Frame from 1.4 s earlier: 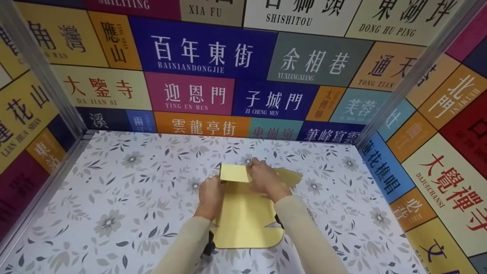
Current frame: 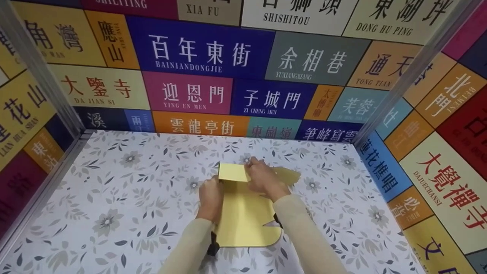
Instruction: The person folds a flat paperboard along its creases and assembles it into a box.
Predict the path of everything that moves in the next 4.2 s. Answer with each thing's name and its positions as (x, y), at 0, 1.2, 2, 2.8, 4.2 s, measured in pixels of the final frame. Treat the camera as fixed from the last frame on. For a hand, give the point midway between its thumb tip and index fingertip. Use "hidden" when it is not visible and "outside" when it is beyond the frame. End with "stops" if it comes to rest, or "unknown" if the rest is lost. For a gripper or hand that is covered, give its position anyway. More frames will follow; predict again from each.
left hand: (223, 178) (250, 168) stops
right hand: (253, 169) (250, 170) (260, 172) (271, 181) (270, 185)

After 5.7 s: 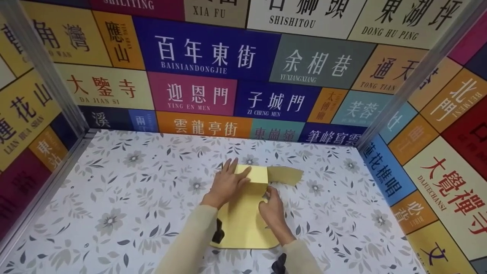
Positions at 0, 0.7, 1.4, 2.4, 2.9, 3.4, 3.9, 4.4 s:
right hand: (270, 190) (269, 190) (273, 185) (298, 169) (295, 177) (292, 184) (288, 188) (286, 189)

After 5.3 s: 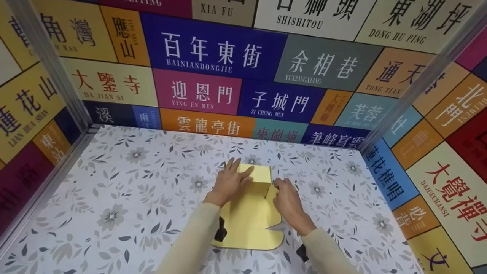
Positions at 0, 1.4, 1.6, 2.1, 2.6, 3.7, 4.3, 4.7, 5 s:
right hand: (283, 190) (275, 182) (275, 177) (272, 181) (269, 179) (272, 176) stops

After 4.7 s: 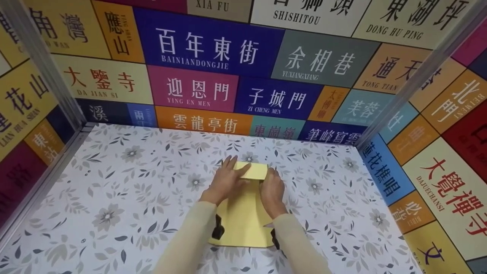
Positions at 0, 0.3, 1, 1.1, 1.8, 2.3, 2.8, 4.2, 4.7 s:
yellow paperboard box: (245, 203) (245, 203) (245, 203) (245, 203) (246, 204) (246, 204) (247, 204) (251, 205) (255, 199)
right hand: (272, 173) (273, 173) (271, 172) (270, 175) (268, 192) (268, 191) (269, 192) (252, 211) (252, 223)

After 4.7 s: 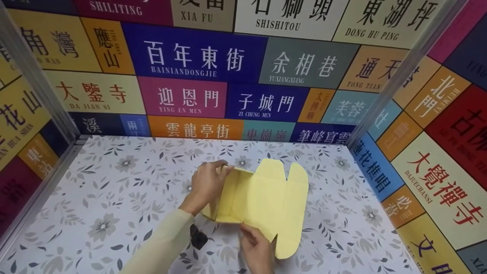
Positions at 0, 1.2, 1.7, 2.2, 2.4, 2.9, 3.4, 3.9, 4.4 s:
left hand: (236, 162) (222, 195) (219, 206) (222, 215) (223, 217) (222, 214) (204, 190) (204, 179) (212, 192)
right hand: (246, 225) (262, 219) (263, 217) (264, 214) (265, 214) (264, 214) (282, 196) (281, 191) (276, 202)

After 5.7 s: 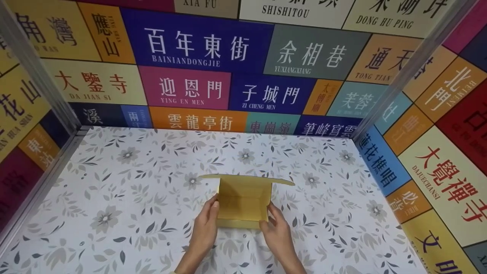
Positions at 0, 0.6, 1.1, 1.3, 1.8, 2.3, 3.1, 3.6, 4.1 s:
yellow paperboard box: (243, 202) (243, 207) (243, 207) (243, 207) (243, 207) (243, 207) (243, 211) stops
left hand: (222, 194) (223, 202) (217, 208) (205, 208) (209, 188) (222, 185) (226, 196) (226, 200) (227, 201)
right hand: (270, 206) (267, 212) (279, 210) (295, 203) (289, 182) (274, 183) (267, 196) (266, 200) (266, 201)

